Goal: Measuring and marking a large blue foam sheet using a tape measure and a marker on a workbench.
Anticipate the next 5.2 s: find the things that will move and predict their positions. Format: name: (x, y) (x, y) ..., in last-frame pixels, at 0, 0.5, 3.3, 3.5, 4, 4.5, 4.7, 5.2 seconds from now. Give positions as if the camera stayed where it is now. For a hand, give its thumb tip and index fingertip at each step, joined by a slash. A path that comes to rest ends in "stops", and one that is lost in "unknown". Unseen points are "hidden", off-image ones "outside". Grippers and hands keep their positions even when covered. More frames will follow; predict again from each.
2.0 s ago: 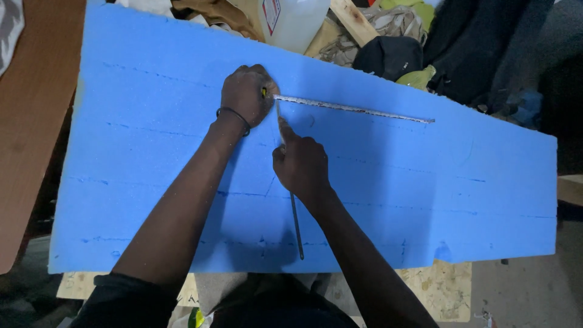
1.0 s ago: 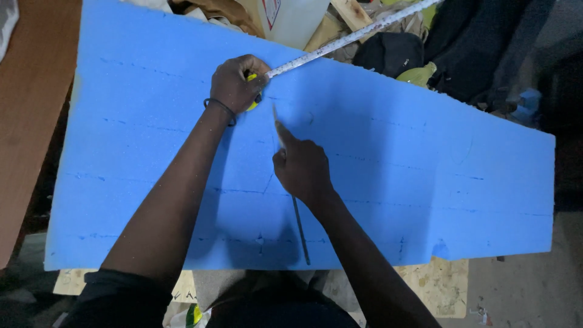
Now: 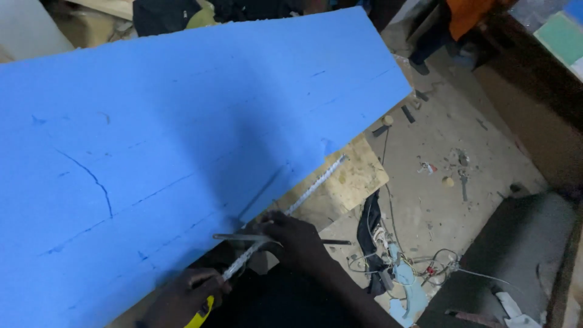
yellow tape measure: (202, 310) (238, 298) (329, 206) (312, 215) (281, 231) (254, 246) (252, 232) (259, 197)
thin metal hacksaw blade: (282, 240) (305, 257) (309, 244) (327, 229) (326, 235) (528, 243) outside (438, 212)
left hand: (226, 270)/(230, 289) (244, 277)/(253, 275) unknown
right hand: (263, 245)/(257, 229) (294, 260)/(285, 241) (295, 237)/(295, 217) (322, 221)/(320, 203) (311, 228)/(314, 210) (547, 221)/(513, 215) outside (433, 195)/(421, 190)

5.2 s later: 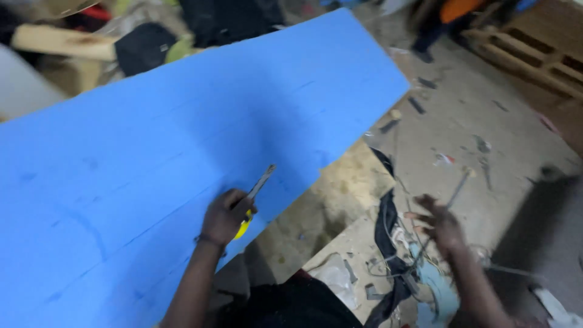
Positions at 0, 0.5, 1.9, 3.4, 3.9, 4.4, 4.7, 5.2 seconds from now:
yellow tape measure: (243, 224) (245, 212) (266, 133) (180, 45) (182, 54) (219, 102) (219, 104) (184, 45)
thin metal hacksaw blade: (442, 219) (289, 178) (332, 124) (301, 176) (305, 179) (306, 189) (306, 201) (309, 147)
left hand: (254, 198)/(254, 203) (254, 191)/(252, 191) (269, 114)/(269, 131) (198, 56)/(167, 42) (197, 65)/(171, 51) (248, 123)/(209, 90) (270, 165)/(238, 120) (277, 178)/(249, 135)
right hand: (435, 201)/(423, 195) (273, 163)/(268, 164) (310, 133)/(302, 140) (293, 183)/(301, 196) (290, 177)/(295, 197) (297, 194)/(298, 209) (300, 212)/(297, 217) (314, 149)/(301, 164)

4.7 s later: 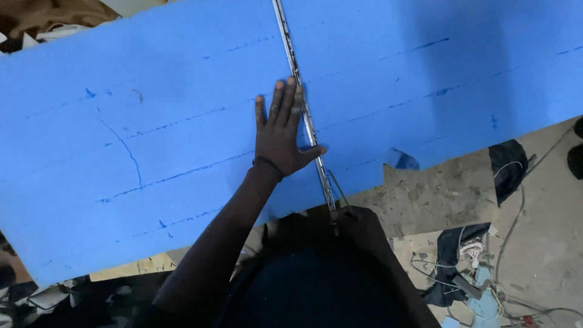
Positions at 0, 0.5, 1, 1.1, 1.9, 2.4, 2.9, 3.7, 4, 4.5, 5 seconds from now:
yellow tape measure: (290, 55) outside outside outside outside outside outside outside outside (202, 85) (204, 87)
thin metal hacksaw blade: (349, 210) (381, 155) (329, 80) (325, 68) (343, 139) (380, 233) (350, 188) (347, 188) (351, 192) (357, 220) (356, 227)
left hand: (326, 151)/(302, 88) (328, 170)/(312, 109) (330, 171)/(313, 108) (330, 172)/(313, 109) (330, 168)/(311, 106) (333, 168)/(313, 108) (323, 147)/(311, 109) outside outside (225, 90)/(205, 74) (231, 84)/(212, 91)
right hand: (334, 220)/(330, 220) (385, 163)/(361, 169) (314, 58)/(313, 29) (308, 48)/(303, 18) (326, 121)/(317, 94) (385, 248)/(363, 217) (327, 195)/(341, 190) (335, 201)/(341, 196) (334, 200)/(340, 194) (337, 223)/(337, 218) (338, 236)/(340, 231)

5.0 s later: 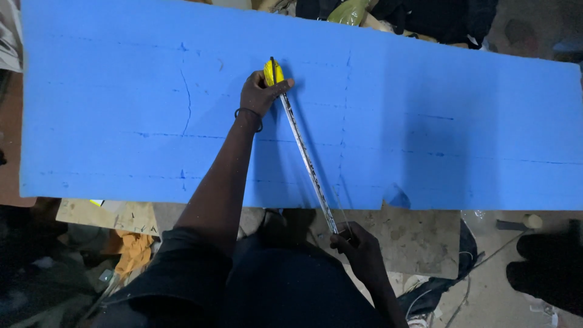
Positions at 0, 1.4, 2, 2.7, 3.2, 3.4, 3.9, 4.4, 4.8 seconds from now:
yellow tape measure: (274, 74) (268, 80) (253, 86) (209, 1) outside outside outside (175, 74) (178, 74)
thin metal hacksaw blade: (350, 232) (293, 256) (257, 250) (238, 217) (201, 211) (184, 205) (183, 202) (184, 208) (197, 214)
left hand: (292, 82)/(271, 82) (288, 91)/(263, 89) (272, 99)/(258, 92) (239, 18)/(214, 13) outside (197, 6)/outside (204, 2)/outside (200, 61)/(184, 25) (196, 156)/(187, 104)
right hand: (333, 236)/(334, 234) (271, 258)/(274, 251) (236, 254)/(242, 246) (222, 226)/(229, 226) (185, 212)/(194, 205) (166, 210)/(175, 205) (165, 202)/(175, 197) (168, 213)/(175, 209) (169, 215)/(182, 216)

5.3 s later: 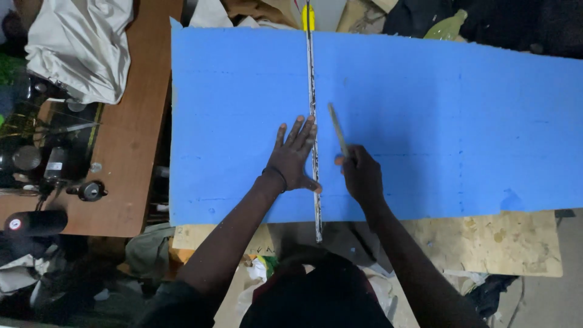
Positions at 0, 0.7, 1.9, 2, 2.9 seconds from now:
yellow tape measure: (309, 18) (305, 19) (312, 20) (310, 19) (329, 10)
thin metal hacksaw blade: (347, 155) (328, 102) (339, 238) (329, 227) (408, 233)
left hand: (324, 191)/(316, 128) (322, 193)/(316, 128) (325, 166)/(316, 134) (324, 158)/(317, 128) (320, 3)/(309, 9)
right hand: (345, 159)/(342, 152) (317, 85)/(319, 64) (330, 234)/(333, 237) (311, 236)/(313, 235) (394, 243)/(393, 252)

